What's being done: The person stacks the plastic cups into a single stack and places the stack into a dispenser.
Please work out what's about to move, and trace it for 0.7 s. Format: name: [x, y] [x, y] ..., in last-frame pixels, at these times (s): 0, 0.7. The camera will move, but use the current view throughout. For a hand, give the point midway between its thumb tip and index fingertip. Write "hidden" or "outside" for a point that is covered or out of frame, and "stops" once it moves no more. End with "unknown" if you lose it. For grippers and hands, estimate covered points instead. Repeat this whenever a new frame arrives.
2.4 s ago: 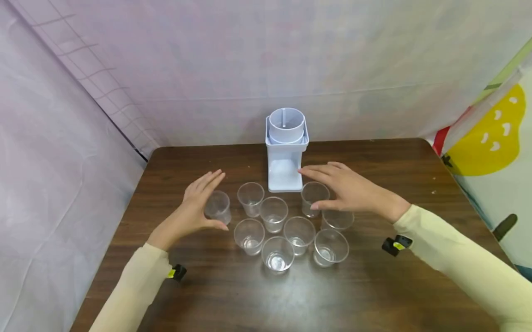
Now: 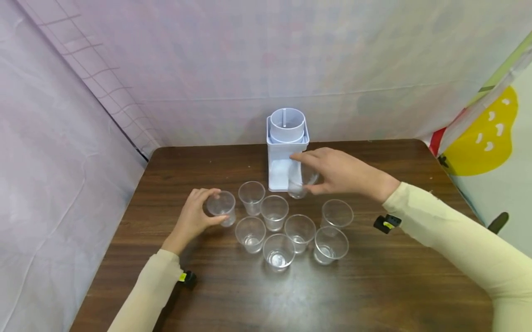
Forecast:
clear plastic cup: [302, 181] [275, 171]
right hand: [305, 173] [279, 164]

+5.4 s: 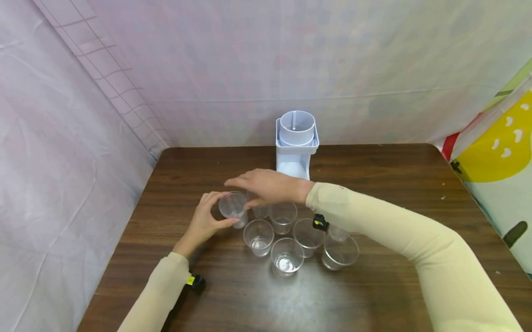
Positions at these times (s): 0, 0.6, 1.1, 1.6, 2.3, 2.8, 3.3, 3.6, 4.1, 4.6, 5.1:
clear plastic cup: [261, 210] [261, 210] [261, 201] [261, 198] [263, 186] [261, 180] [253, 182] [246, 186] [236, 187] [230, 190] [231, 198]
right hand: [243, 196] [259, 191] [261, 193] [261, 190] [259, 175] [256, 168] [247, 170] [241, 174] [234, 177] [229, 180] [231, 190]

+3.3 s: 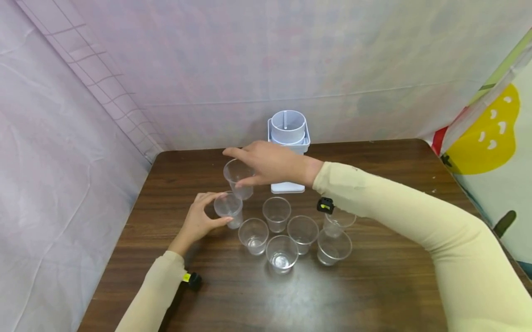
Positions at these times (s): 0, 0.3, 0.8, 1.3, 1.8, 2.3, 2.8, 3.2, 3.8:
clear plastic cup: [239, 178] [234, 182] [225, 184] [219, 187] [222, 196] [225, 203] [224, 204] [224, 204] hidden
right hand: [239, 169] [234, 174] [227, 177] [222, 180] [224, 190] [229, 199] stops

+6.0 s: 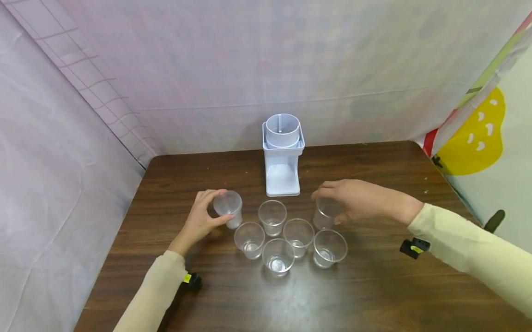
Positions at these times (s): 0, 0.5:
clear plastic cup: [327, 211] [303, 190]
right hand: [329, 210] [308, 186]

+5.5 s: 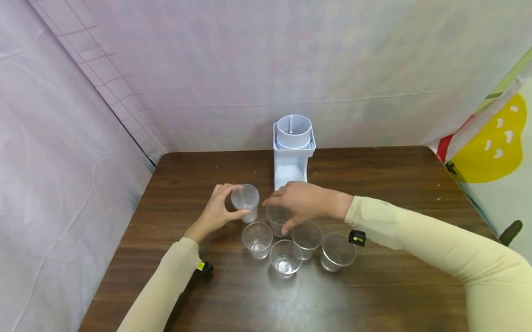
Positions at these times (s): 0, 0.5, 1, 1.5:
clear plastic cup: [280, 219] [281, 219] [276, 206] [265, 184]
right hand: [280, 217] [281, 217] [277, 203] [265, 177]

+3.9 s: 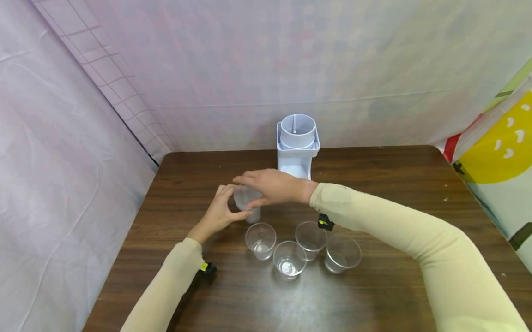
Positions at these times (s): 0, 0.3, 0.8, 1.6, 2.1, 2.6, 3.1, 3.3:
clear plastic cup: [250, 207] [251, 208] [250, 206] [249, 201] [249, 201] [248, 196] [251, 211] hidden
clear plastic cup: [261, 241] [261, 241] [261, 241] [261, 241] [259, 241] [252, 226] [246, 194] hidden
right hand: [248, 194] [248, 195] [248, 192] [259, 240] [258, 240] [250, 223] [245, 187] unknown

